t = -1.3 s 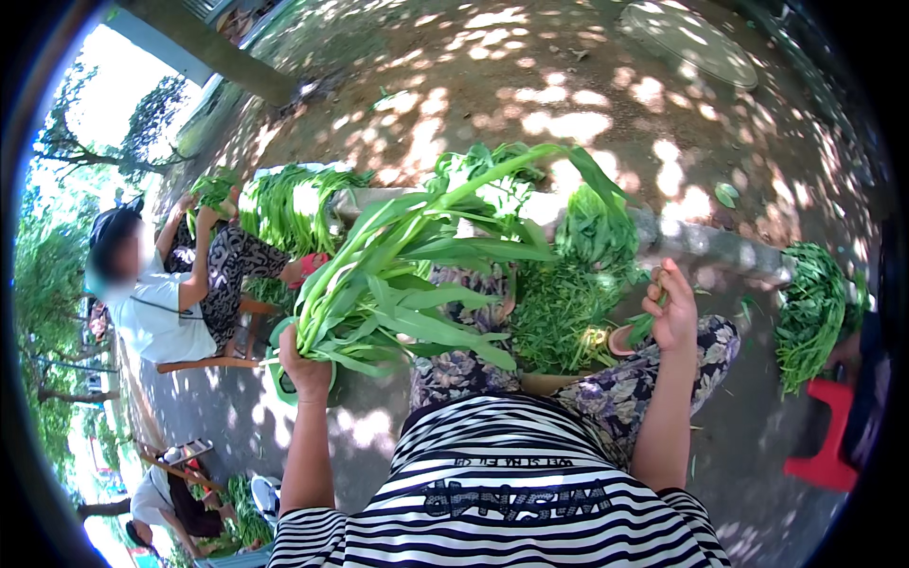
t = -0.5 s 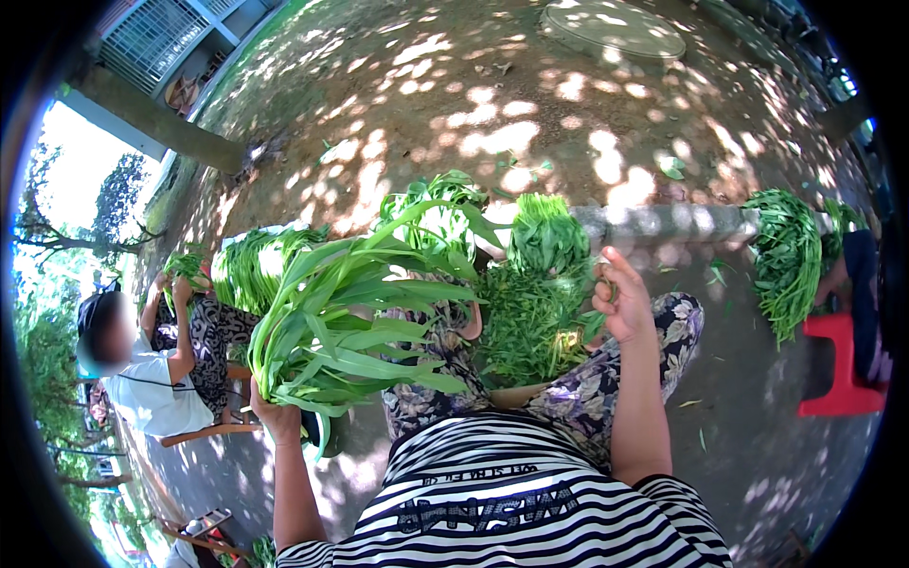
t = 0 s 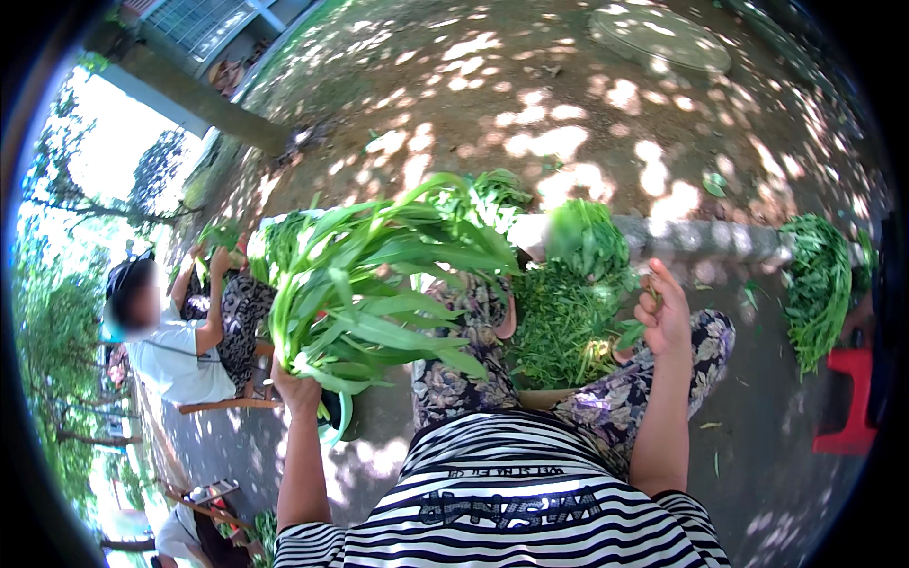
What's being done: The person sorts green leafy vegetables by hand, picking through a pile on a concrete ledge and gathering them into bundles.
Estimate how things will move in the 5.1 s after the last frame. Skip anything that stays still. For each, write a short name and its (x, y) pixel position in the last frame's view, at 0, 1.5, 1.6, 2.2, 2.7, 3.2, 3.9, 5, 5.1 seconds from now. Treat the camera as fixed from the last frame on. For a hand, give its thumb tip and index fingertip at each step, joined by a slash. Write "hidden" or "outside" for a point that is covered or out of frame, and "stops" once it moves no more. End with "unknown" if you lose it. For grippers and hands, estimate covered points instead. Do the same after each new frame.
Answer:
bunch of long leafy water spinach stalks: (348, 277) (440, 294) (437, 296) (453, 302) (455, 324) (452, 332) (462, 335) (461, 342) (460, 343)
small leafy green sprig: (635, 324) (605, 329) (596, 333) (539, 360) (487, 381) (489, 385) (488, 386) (495, 392) (499, 395)
left hand: (318, 350)/(299, 334) (409, 303)/(441, 327) (407, 304)/(440, 330) (444, 351)/(444, 336) (408, 318)/(423, 315) (403, 328)/(422, 323) (415, 332)/(422, 321) stops
right hand: (655, 278)/(652, 260) (609, 302)/(606, 290) (571, 318)/(567, 304) (456, 328)/(455, 334) (473, 339)/(472, 339) (474, 340)/(475, 347) (476, 341)/(483, 345) (484, 352)/(487, 355) (486, 361)/(487, 361)

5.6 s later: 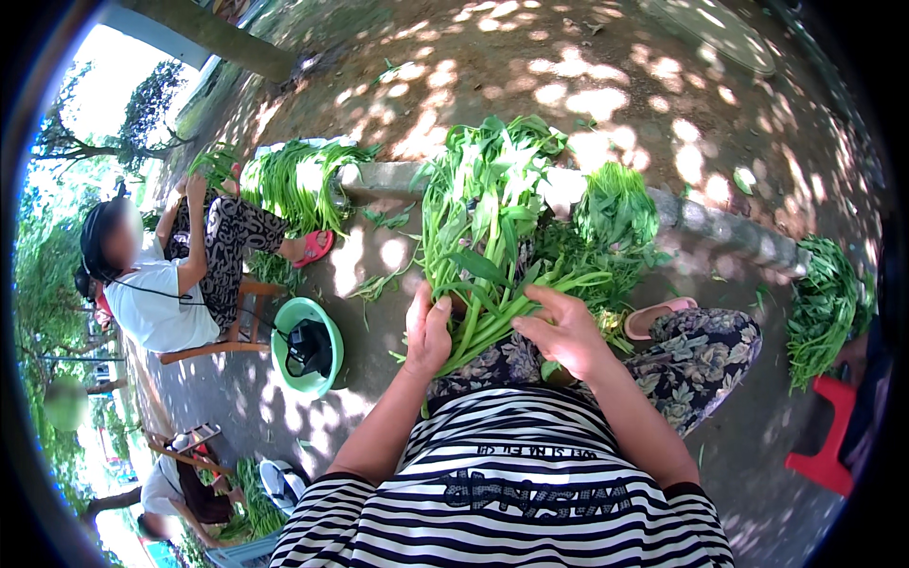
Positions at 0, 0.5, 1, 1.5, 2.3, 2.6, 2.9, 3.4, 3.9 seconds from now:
bunch of long leafy water spinach stalks: (497, 310) (485, 290) (493, 304) (493, 304) (522, 296) (517, 281) (456, 202) (342, 42) (350, 19)
left hand: (444, 299)/(453, 279) (480, 312)/(467, 297) (452, 298)/(452, 285) (445, 300)/(449, 283) (512, 351)/(490, 292) (495, 346)/(472, 294) (442, 296)/(436, 267) (353, 75)/(350, 71) (350, 54)/(346, 57)
right hand: (517, 321)/(521, 293) (508, 286)/(509, 296) (527, 318)/(536, 331) (530, 324)/(532, 338) (534, 338)/(528, 336) (535, 298)/(531, 296) (476, 238)/(474, 226) (624, 211)/(624, 204) (620, 216)/(624, 211)

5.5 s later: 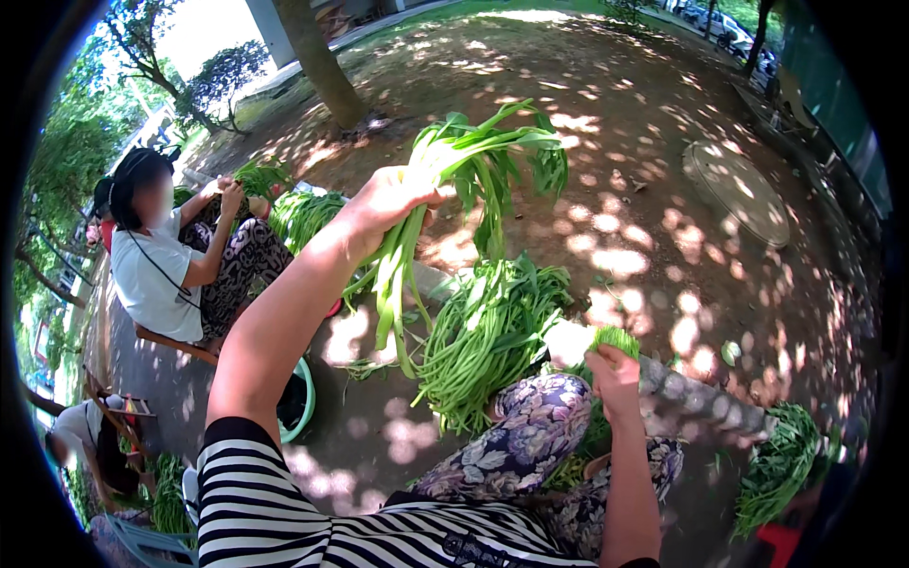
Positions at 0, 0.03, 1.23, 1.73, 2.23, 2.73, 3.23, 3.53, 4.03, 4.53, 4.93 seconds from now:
bunch of long leafy water spinach stalks: (447, 159) (449, 159) (449, 246) (440, 245) (440, 237) (445, 232) (447, 233) (455, 242) (442, 114) (477, 277) (475, 320)
small leafy green sprig: hidden hidden (521, 281) (530, 359) (523, 382) (520, 383) (531, 381) (546, 353) (606, 363) (605, 380) (592, 389)
left hand: (440, 195)/(435, 197) (443, 198)/(438, 201) (448, 312)/(446, 300) (441, 297)/(436, 294) (448, 287)/(441, 281) (444, 285)/(441, 276) (444, 286)/(442, 276) (445, 277)/(444, 269) (443, 137)/(436, 140) (447, 319)/(440, 304) (451, 353)/(446, 335)
right hand: (588, 355)/(595, 346) (579, 350)/(589, 339) (512, 272)/(516, 268) (505, 314)/(509, 326) (510, 328)/(508, 340) (515, 332)/(507, 341) (539, 321)/(531, 336) (566, 301)/(561, 312) (630, 328)/(623, 329) (619, 349)/(611, 349) (601, 358)/(594, 360)

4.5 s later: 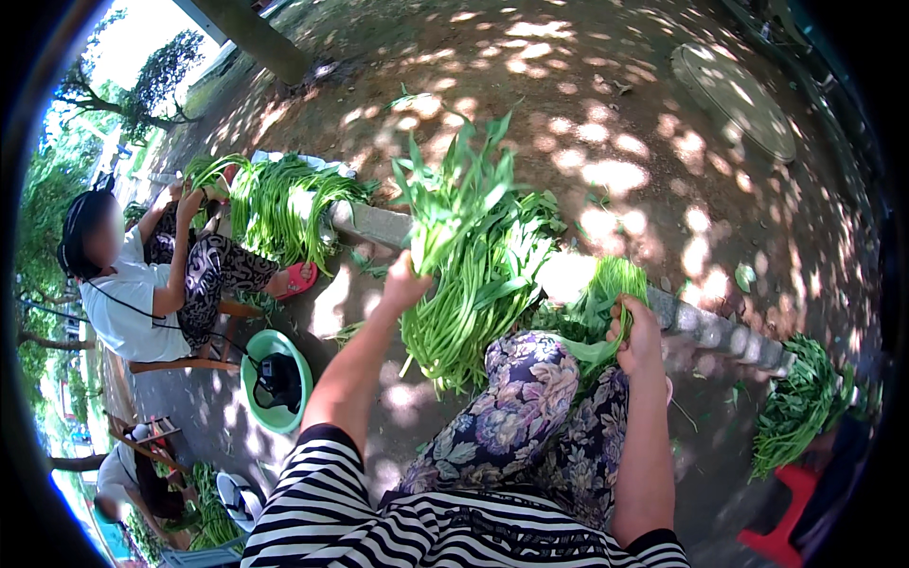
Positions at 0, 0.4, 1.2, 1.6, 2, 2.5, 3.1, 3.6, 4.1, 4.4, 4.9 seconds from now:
bunch of long leafy water spinach stalks: (447, 220) (457, 266) (469, 265) (470, 263) (470, 263) hidden hidden hidden hidden hidden hidden
small leafy green sprig: (611, 335) (597, 344) (602, 344) (602, 340) (612, 336) (600, 343) (568, 347) (550, 343) (552, 343) (560, 346) (575, 350)
left hand: (420, 276)/(410, 259) (436, 308)/(428, 288) (469, 291)/(439, 273) (471, 292)/(437, 277) (467, 285)/(436, 270) (604, 372)/(622, 307) (574, 370)/(579, 358) (560, 364)/(562, 352) (561, 358)/(562, 346) (568, 358)/(570, 354) (578, 371)/(572, 342)
right hand: (625, 297)/(616, 296) (605, 305)/(597, 307) (613, 311)/(606, 313) (620, 309)/(612, 308) (630, 308)/(620, 306) (626, 310)/(610, 302) (591, 332)/(598, 321) (592, 330)/(612, 319) (580, 341)/(576, 340) (569, 355)/(556, 366) (579, 357)/(567, 364)

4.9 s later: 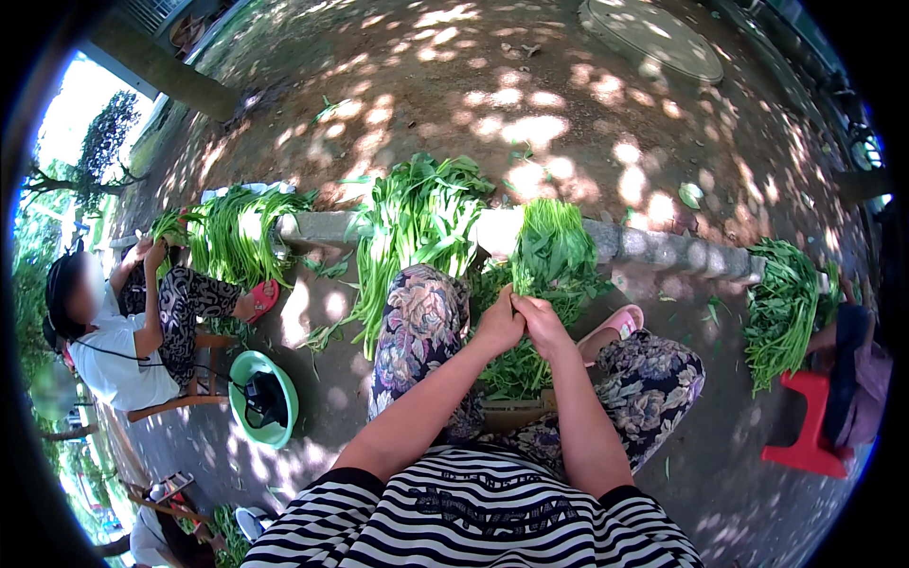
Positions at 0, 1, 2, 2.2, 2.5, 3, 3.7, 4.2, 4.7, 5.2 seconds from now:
bundle of short trimmed greens: (554, 243) (554, 243) (554, 243) (554, 243) (554, 243) (554, 243) (551, 239) (554, 239) (569, 213) (664, 202)
small leafy green sprig: (514, 291) (591, 222) (558, 215) hidden hidden hidden hidden hidden hidden hidden
left hand: (522, 310)/(511, 285) (566, 316)/(556, 292) (559, 306)/(558, 288) (546, 293)/(541, 277) (539, 247)/(528, 236) (517, 213)/(502, 220) (534, 219)/(510, 240) (558, 219)/(544, 235) (576, 215)/(571, 206) (665, 235)/(665, 197)
right hand: (518, 296)/(509, 306) (587, 230)/(586, 246) (551, 221)/(561, 230) (564, 223)/(569, 225) (587, 226)/(587, 229) (611, 229)/(606, 236) (552, 233)/(564, 236) (554, 235)/(556, 234) (565, 226)/(575, 210) (653, 219)/(673, 185)

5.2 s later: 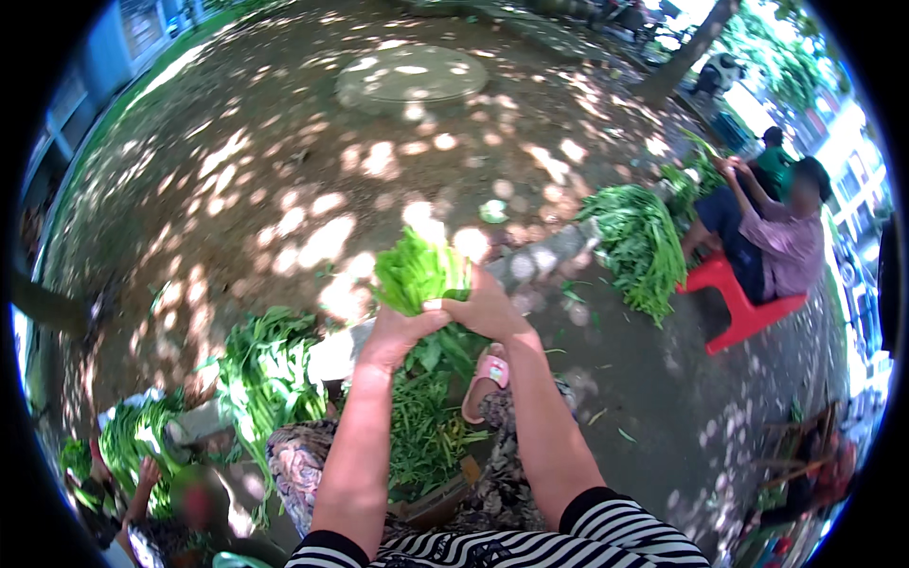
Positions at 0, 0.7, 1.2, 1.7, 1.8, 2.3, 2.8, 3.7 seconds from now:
bundle of short trimmed greens: (423, 290) (405, 321) (390, 337) (395, 335) (392, 336) (295, 285) (373, 343) (388, 414)
left hand: (442, 316)/(431, 273) (398, 309)/(394, 286) (389, 330)/(382, 304) (393, 331)/(390, 311) (388, 323)/(392, 303) (254, 272)/(284, 238) (379, 330)/(385, 297) (398, 396)/(408, 396)
right hand: (425, 307)/(434, 255) (390, 343)/(401, 286) (385, 374)/(386, 289) (396, 364)/(396, 296) (410, 336)/(418, 278) (524, 239)/(508, 232) (427, 301)/(434, 272) (397, 427)/(412, 383)

